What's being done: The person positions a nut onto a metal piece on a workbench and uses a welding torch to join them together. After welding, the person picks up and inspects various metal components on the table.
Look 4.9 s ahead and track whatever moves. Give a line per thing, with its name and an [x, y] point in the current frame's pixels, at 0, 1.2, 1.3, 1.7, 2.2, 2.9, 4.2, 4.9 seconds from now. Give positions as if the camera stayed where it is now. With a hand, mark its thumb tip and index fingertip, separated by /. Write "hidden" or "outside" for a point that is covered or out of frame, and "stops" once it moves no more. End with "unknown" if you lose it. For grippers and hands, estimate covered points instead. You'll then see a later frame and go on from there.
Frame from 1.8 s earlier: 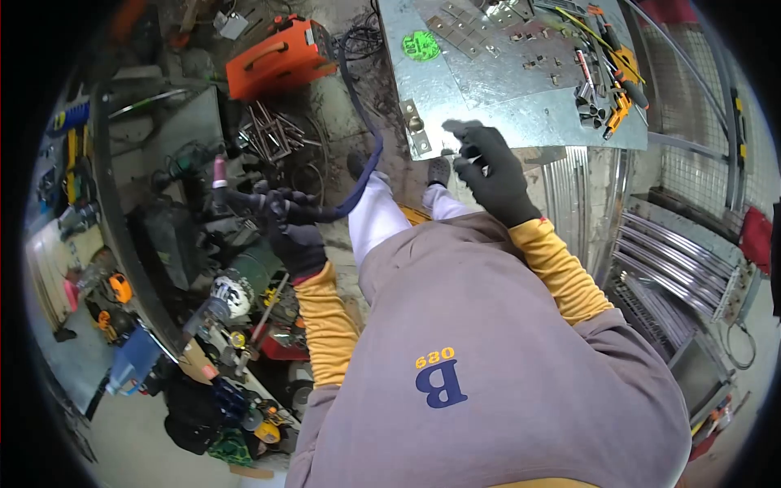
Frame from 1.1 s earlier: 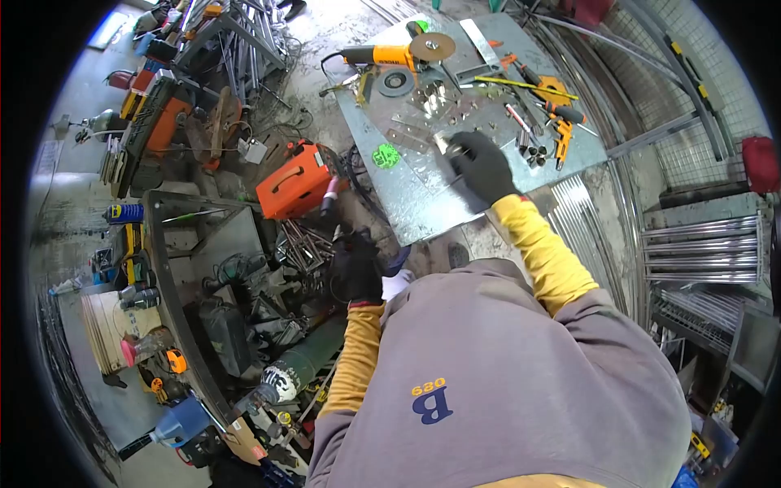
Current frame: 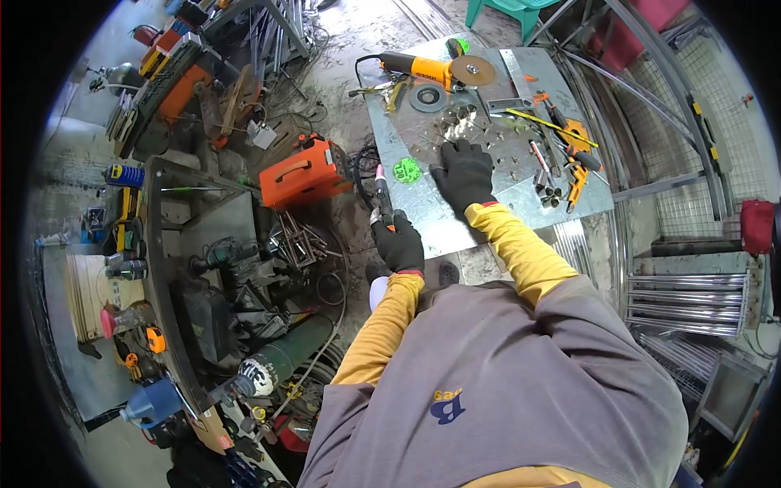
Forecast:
welding torch with pink nozzle: [383, 198] [374, 201] [370, 203] [385, 219] [390, 225] [391, 221] [324, 247] [365, 251]
flat metal plate with holes: hidden [423, 222] [420, 227] hidden hidden hidden hidden [415, 243]
short round metal tube nut: hidden hidden hidden hidden hidden hidden [487, 248] [417, 241]
left hand: [397, 213]/[379, 208] [392, 213]/[380, 209] [376, 217]/[377, 213] [403, 232]/[402, 231] [407, 243]/[397, 238] [408, 238]/[392, 228] [357, 246]/[359, 249] [392, 271]/[390, 271]
right hand: [436, 168]/[446, 150] [437, 228]/[439, 218] [434, 239]/[432, 232] [437, 259]/[426, 241] [541, 214]/[565, 206] [557, 214]/[567, 204] [491, 262]/[487, 233] [425, 247]/[417, 229]

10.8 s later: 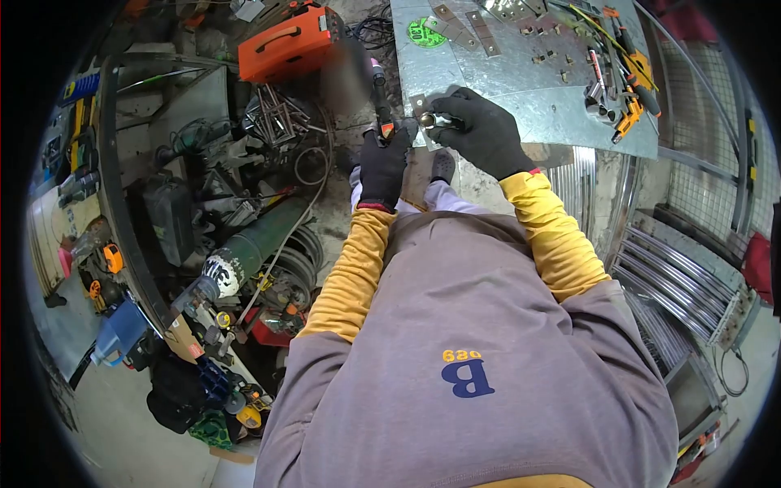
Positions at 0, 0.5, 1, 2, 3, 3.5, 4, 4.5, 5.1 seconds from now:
right hand: [436, 132]/[434, 107] [435, 131]/[432, 108] [436, 130]/[433, 108] [452, 141]/[429, 89] [454, 128]/[434, 98] [450, 123]/[436, 98] [452, 116]/[442, 100] [451, 111]/[444, 99] [454, 106]/[443, 95]

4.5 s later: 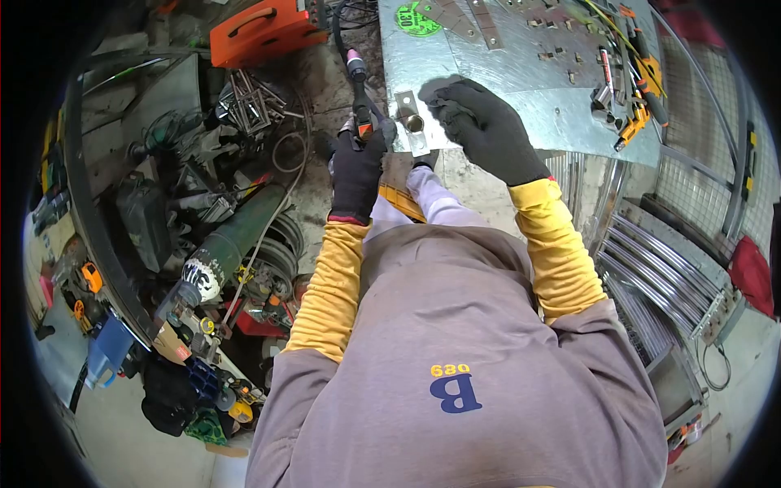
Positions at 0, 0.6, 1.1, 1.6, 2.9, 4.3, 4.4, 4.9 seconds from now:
right hand: [445, 115]/[436, 99] [448, 109]/[436, 95] [454, 105]/[445, 96] [442, 106]/[437, 100] [421, 143]/[425, 109] [425, 134]/[421, 106] stops

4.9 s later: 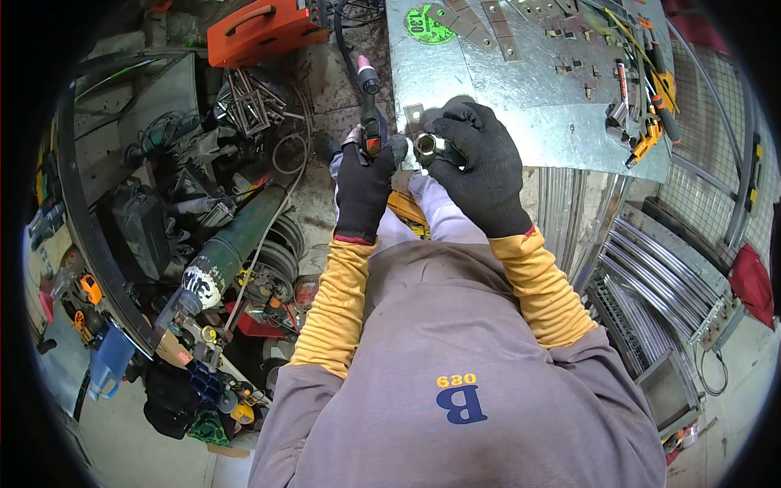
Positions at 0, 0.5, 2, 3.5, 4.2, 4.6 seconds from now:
left hand: [392, 140]/[384, 136] [393, 140]/[384, 136] [393, 137]/[389, 134] [396, 137]/[387, 127] [403, 139]/[381, 123] [408, 141]/[372, 125]
right hand: [434, 155]/[433, 127] [435, 154]/[432, 128] [438, 141]/[435, 127] [449, 134]/[441, 120] [426, 142]/[439, 124] [424, 141]/[438, 124]

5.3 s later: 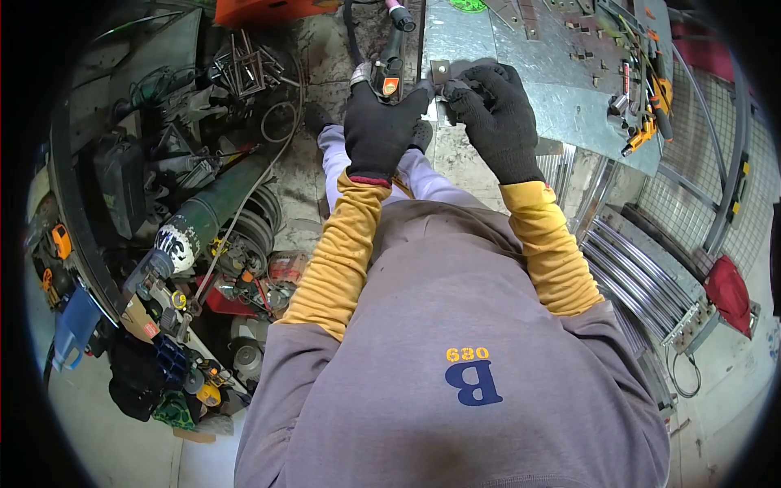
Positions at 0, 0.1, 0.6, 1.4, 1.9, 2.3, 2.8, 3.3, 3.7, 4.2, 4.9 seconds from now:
welding torch with pink nozzle: [394, 51] [394, 51] [367, 50] [354, 90] [367, 88] [365, 90] [365, 93] [365, 97] [367, 94] [367, 94] [361, 84]
left hand: [424, 90]/[391, 82] [422, 89]/[390, 80] [387, 88]/[357, 66] [317, 121]/[322, 91] [330, 115]/[337, 94] [334, 122]/[339, 105] [339, 123]/[341, 106] [343, 128]/[344, 114] [339, 120]/[340, 103] [337, 122]/[341, 98] [325, 124]/[340, 97]
right hand: [450, 91]/[462, 80] [449, 91]/[461, 80] [451, 92]/[461, 84] [452, 94]/[459, 84] [453, 89]/[459, 82] [452, 93]/[458, 86] [448, 92]/[458, 84] [451, 89]/[460, 83] [447, 94]/[458, 86] [451, 91]/[460, 82] [462, 103]/[463, 77]

